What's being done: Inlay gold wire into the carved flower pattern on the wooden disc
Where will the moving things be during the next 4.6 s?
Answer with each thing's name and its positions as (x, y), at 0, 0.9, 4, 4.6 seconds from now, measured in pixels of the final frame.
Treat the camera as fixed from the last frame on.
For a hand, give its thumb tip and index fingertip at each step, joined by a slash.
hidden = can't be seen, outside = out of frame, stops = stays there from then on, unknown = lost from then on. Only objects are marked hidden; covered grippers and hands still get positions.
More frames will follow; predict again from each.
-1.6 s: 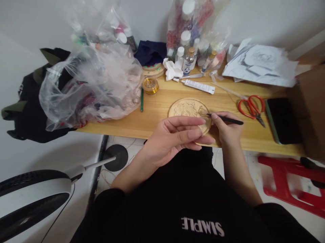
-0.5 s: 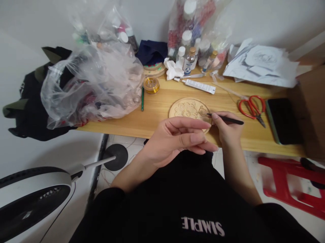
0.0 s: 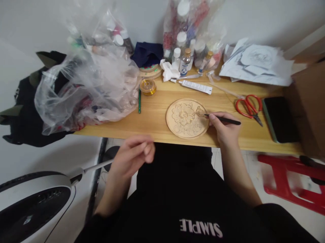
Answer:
left hand: (150, 148)/(151, 144) (133, 155)/(133, 152) (142, 156)/(139, 154) (183, 96)/(189, 96)
right hand: (208, 114)/(209, 115) (206, 115)/(208, 113) (220, 112)/(207, 121) (200, 98)/(197, 101)

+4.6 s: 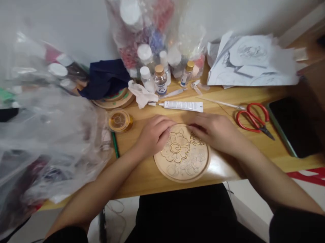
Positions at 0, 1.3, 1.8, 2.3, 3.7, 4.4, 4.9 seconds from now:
left hand: (169, 128)/(176, 126) (161, 126)/(172, 128) stops

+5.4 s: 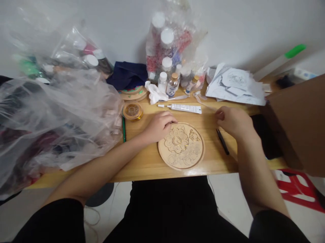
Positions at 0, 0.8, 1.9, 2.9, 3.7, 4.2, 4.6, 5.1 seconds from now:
left hand: (167, 122)/(176, 125) (167, 122)/(176, 125) (171, 121)/(177, 124) (176, 120)/(178, 122) (175, 120)/(177, 122) (175, 119)/(175, 123) (176, 122)/(174, 125) (175, 124)/(170, 130)
right hand: (222, 122)/(215, 116) (220, 122)/(215, 118) (193, 124)/(190, 124) (188, 122)/(184, 118) (190, 118)/(190, 123) (189, 120)/(189, 120) (186, 122)/(185, 122) (185, 123)/(185, 125)

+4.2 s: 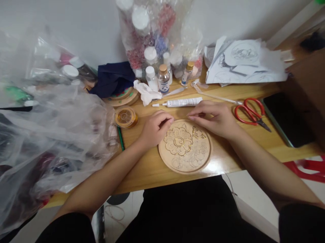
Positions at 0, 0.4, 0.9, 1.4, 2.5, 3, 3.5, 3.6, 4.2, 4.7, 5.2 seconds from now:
white glue tube: (183, 103) (183, 103) (183, 103) (182, 103) (195, 105) (210, 107) (223, 97) (221, 97) (236, 99) (223, 106) (213, 115)
left hand: (172, 119)/(173, 124) (174, 122)/(172, 126) (173, 125)/(169, 133) (170, 124)/(170, 130) (177, 119)/(175, 108) (191, 125)/(181, 118) (164, 118)/(158, 110) (162, 118)/(157, 110) (171, 122)/(167, 122) (183, 124)/(174, 130) (181, 124)/(172, 131)
right hand: (188, 119)/(188, 119) (185, 121)/(184, 120) (184, 122)/(185, 124) (193, 108)/(191, 106) (212, 113)/(208, 93) (240, 87)/(204, 101) (254, 80)/(223, 95) (252, 80)/(225, 96) (300, 51)/(238, 93) (251, 79)/(226, 106) (223, 97)/(207, 115)

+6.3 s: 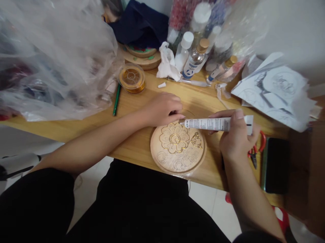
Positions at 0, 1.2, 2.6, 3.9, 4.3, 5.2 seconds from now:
white glue tube: (217, 124) (217, 123) (223, 123) stops
right hand: (236, 110)/(213, 118) (237, 109)/(213, 119) (242, 110)/(217, 116) (241, 112)/(218, 121) stops

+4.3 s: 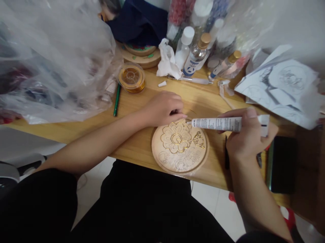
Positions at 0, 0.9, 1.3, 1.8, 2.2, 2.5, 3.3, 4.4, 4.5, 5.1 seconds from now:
white glue tube: (228, 124) (228, 124) (230, 124) (232, 124) (233, 124) (232, 124) (233, 124) (235, 125) stops
right hand: (246, 109)/(221, 118) (246, 110)/(222, 120) (248, 110)/(223, 118) (249, 110)/(226, 115) (249, 111)/(227, 117) (248, 111)/(227, 117) (249, 111)/(227, 115) (250, 112)/(226, 117) (250, 112)/(227, 117) (252, 112)/(230, 117)

